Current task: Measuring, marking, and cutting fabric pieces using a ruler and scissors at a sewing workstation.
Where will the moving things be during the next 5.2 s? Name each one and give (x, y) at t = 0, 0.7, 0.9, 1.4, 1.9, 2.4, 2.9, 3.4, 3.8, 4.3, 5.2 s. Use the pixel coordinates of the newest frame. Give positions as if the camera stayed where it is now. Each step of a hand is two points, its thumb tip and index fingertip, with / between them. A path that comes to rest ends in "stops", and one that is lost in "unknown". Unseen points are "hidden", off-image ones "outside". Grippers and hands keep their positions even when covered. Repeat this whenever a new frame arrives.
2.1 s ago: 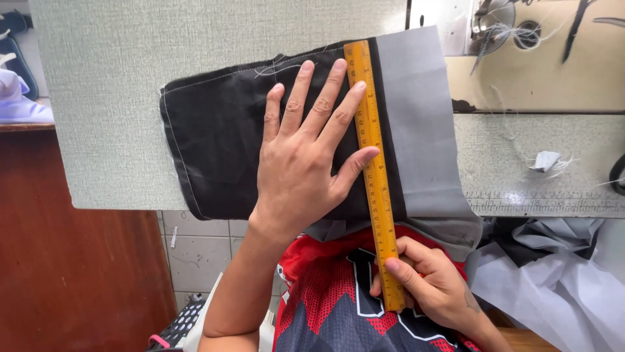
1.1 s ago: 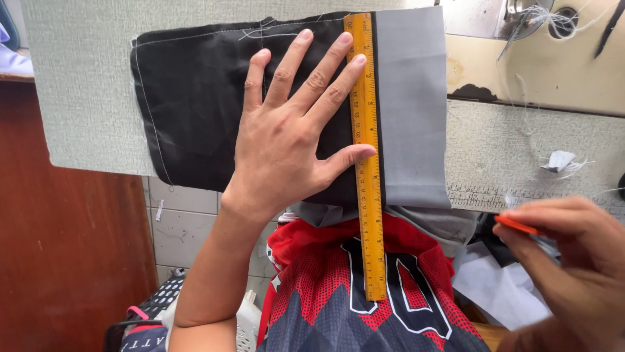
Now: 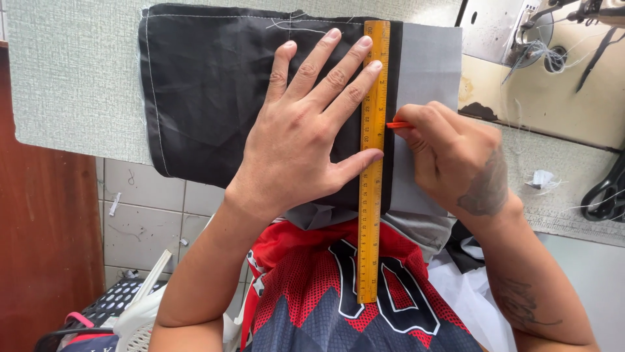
yellow wooden ruler: (371, 162) (367, 178) (397, 195) (519, 158) outside stops
gray garment with black pocket: (303, 110) (322, 136) (331, 141) (357, 206) (294, 181) (298, 178) (298, 177) (310, 184) (308, 186) (323, 180) (295, 190)
orange tailor's chalk: (399, 125) (372, 259) (425, 260) (544, 213) outside stops
large black fabric: hidden hidden hidden (514, 231) (514, 231) (514, 231) (504, 217) (486, 229) (486, 229) (486, 229) (486, 222)
bunch of gray fabric scraps: hidden hidden hidden (425, 232) (425, 232) (425, 232) (425, 232) (433, 235) (415, 234) (431, 247) (439, 252)
left hand: (383, 152)/(379, 62) (415, 173)/(404, 89) (418, 177)/(397, 90) (412, 245)/(417, 231) (378, 191)/(378, 185) (375, 197)/(376, 192) (375, 191)/(376, 190) (394, 206)/(393, 196) (394, 209)/(393, 197) (397, 210)/(392, 210) (392, 209)/(383, 193)
right hand: (410, 121)/(400, 119) (395, 281)/(390, 276) (455, 285)/(454, 282) unknown

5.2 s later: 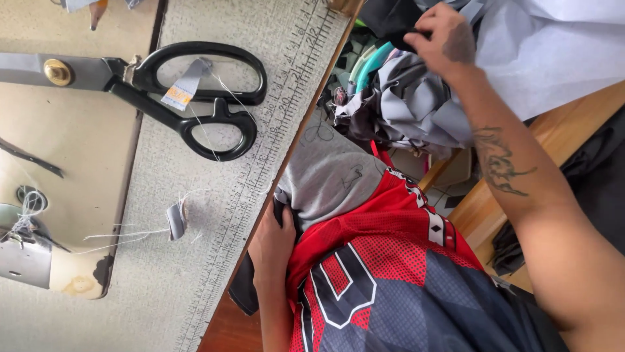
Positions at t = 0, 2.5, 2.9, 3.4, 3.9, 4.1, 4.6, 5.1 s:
gray garment with black pocket: (246, 284) (230, 313) stops
large black fabric: (393, 20) outside outside (128, 266) (96, 341) (111, 342) outside outside
left hand: (286, 209)/(276, 200) outside outside unknown
right hand: (407, 35)/(415, 31) (331, 215)/(343, 200) (102, 224)/(70, 211) (88, 214)/(74, 203) (97, 243)/(52, 207) (107, 249)/(55, 229) (97, 332)/(50, 349) outside

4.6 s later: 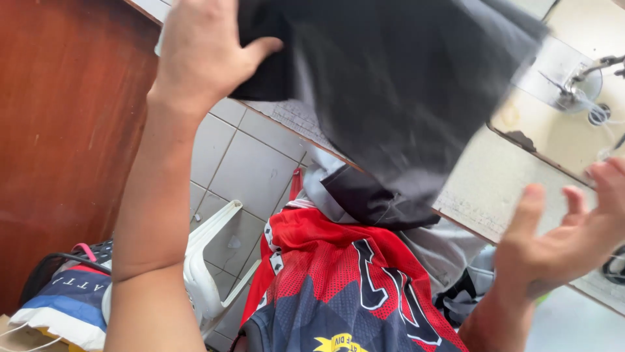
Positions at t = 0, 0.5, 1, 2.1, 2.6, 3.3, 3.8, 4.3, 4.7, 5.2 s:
large black fabric: (391, 78) (321, 44) (377, 61) (406, 63) (415, 64) (401, 67) (403, 61) (404, 52) (406, 40) (410, 33)
black-handled tailor's scissors: hidden hidden hidden hidden hidden outside (445, 282) (423, 233) (410, 215) (414, 197)
left hand: (280, 44)/outside (327, 148)/(302, 81) (377, 182)/(394, 135) (432, 139)/(432, 142) (411, 157)/(415, 146) (387, 156)/(377, 150) (398, 148)/(390, 149) (409, 138)/(401, 144) (408, 140)/(404, 147) (409, 147)/(405, 148)
right hand: (535, 187)/(570, 176) (406, 150)/(406, 106) (442, 178)/(432, 169) (419, 188)/(427, 157) (479, 180)/(478, 178) (608, 269)/outside (460, 335)/(445, 341) (419, 313)/(411, 280) (390, 281)/(396, 265) (387, 261)/(390, 247)

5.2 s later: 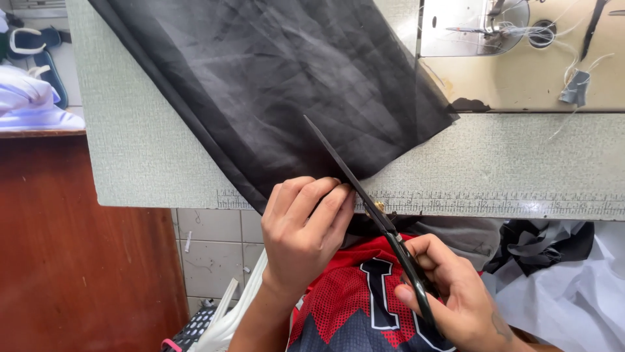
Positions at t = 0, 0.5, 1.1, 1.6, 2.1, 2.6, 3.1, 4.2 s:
large black fabric: (283, 88) (292, 86) (305, 84) (255, 107) (237, 108) (232, 111) (232, 104) (233, 93)
black-handled tailor's scissors: (386, 225) (380, 207) (389, 204) (507, 235) (401, 243) (365, 223) (325, 209) (554, 210)
left hand: (350, 185)/(347, 188) (363, 203)/(359, 205) (366, 212)/(361, 213) (259, 172)/(209, 153) (286, 185)/(244, 170) (282, 189)/(243, 172) (278, 190)/(242, 174) (373, 182)/(371, 153)
right hand: (397, 289)/(397, 269) (384, 272)/(384, 257) (388, 267)/(393, 256) (567, 300)/(532, 268) (496, 296)/(467, 270) (428, 273)/(430, 256) (397, 254)/(401, 241) (601, 283)/(588, 255)

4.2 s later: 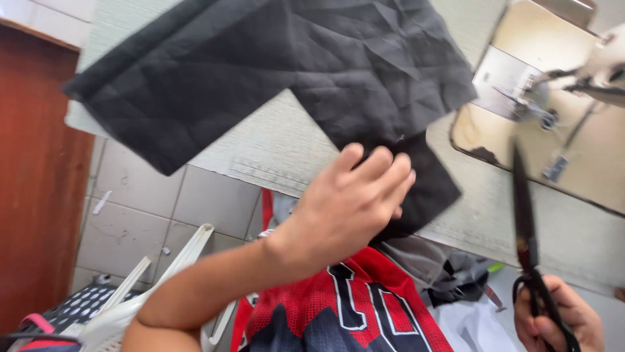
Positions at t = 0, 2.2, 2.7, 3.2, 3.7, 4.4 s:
small black fabric rectangle: (420, 191) (485, 172) (393, 142) (379, 154) (389, 159) (403, 167)
black-handled tailor's scissors: (529, 259) outside outside (484, 300) (469, 274) (481, 270)
left hand: (401, 197)/(407, 170) (447, 179)/(475, 160) (366, 179)/(373, 154) (394, 184)/(388, 153) (402, 191)/(394, 161) (405, 204)/(402, 174)

